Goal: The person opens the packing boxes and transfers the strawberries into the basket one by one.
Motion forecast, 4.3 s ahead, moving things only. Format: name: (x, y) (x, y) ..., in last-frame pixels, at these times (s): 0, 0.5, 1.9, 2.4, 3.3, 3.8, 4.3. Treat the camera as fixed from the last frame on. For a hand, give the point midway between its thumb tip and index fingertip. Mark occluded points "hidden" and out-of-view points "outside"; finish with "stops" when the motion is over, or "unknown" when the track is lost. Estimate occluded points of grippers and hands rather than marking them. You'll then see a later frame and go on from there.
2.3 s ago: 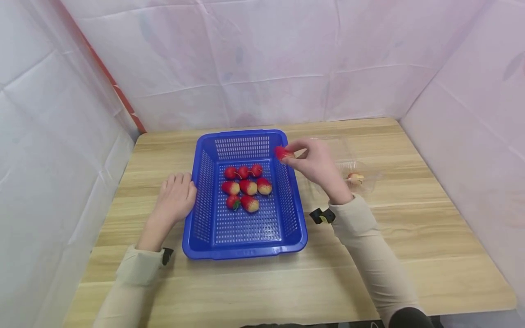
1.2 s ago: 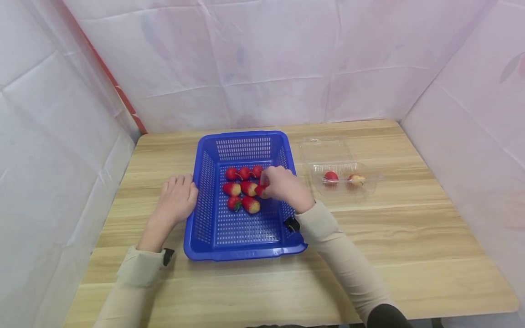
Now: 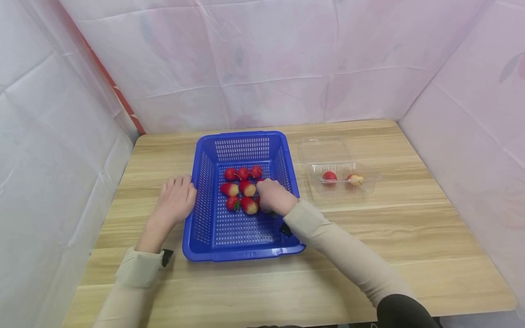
right hand: (272, 203) (269, 201) (303, 164) (338, 160) (341, 180) (338, 184) (333, 189)

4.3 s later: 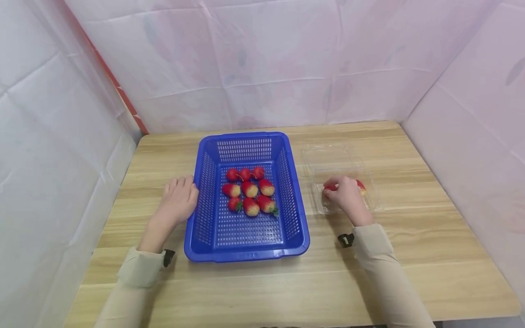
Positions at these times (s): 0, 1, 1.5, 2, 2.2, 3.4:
round red strawberry: (331, 187) (331, 178) (331, 164) (326, 156) (324, 154) (280, 159)
right hand: (335, 190) (339, 180) (339, 165) (336, 156) (334, 155) (287, 160)

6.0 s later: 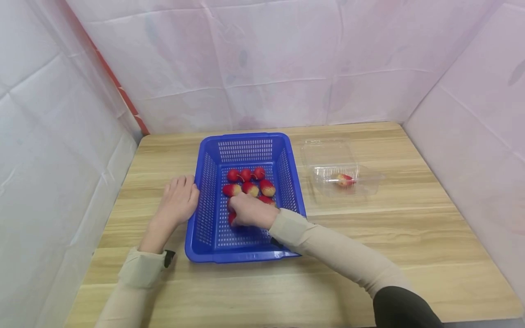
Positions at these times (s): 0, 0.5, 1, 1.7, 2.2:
right hand: (239, 224) (241, 222) (241, 222) (243, 218) (244, 206)

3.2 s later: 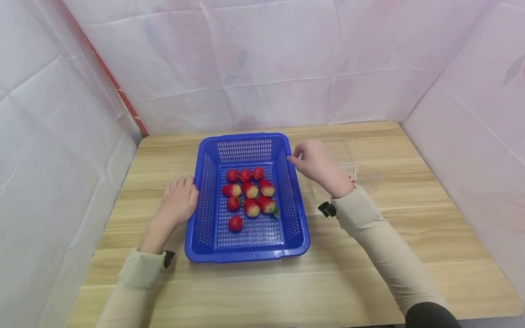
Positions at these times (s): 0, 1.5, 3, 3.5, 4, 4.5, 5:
red and yellow strawberry: (351, 180) (343, 183) (338, 189) (338, 185) (337, 178) (337, 163) (335, 155)
right hand: (300, 159) (353, 180) (349, 189) (348, 188) (348, 179) (347, 163) (345, 155)

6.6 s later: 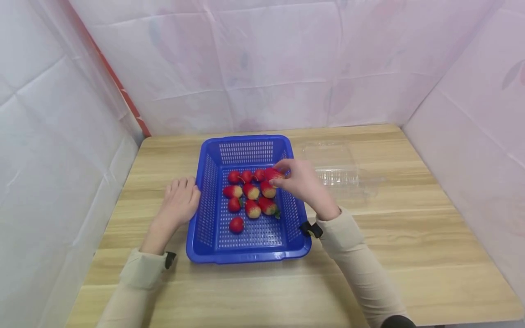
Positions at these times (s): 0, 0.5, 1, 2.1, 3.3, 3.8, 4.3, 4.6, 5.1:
red and yellow strawberry: (272, 175) (256, 191) (253, 208) (250, 220) (255, 222) stops
right hand: (281, 176) (262, 190) (263, 214) (259, 225) (261, 207) (297, 194) (304, 209) (304, 207) (345, 183)

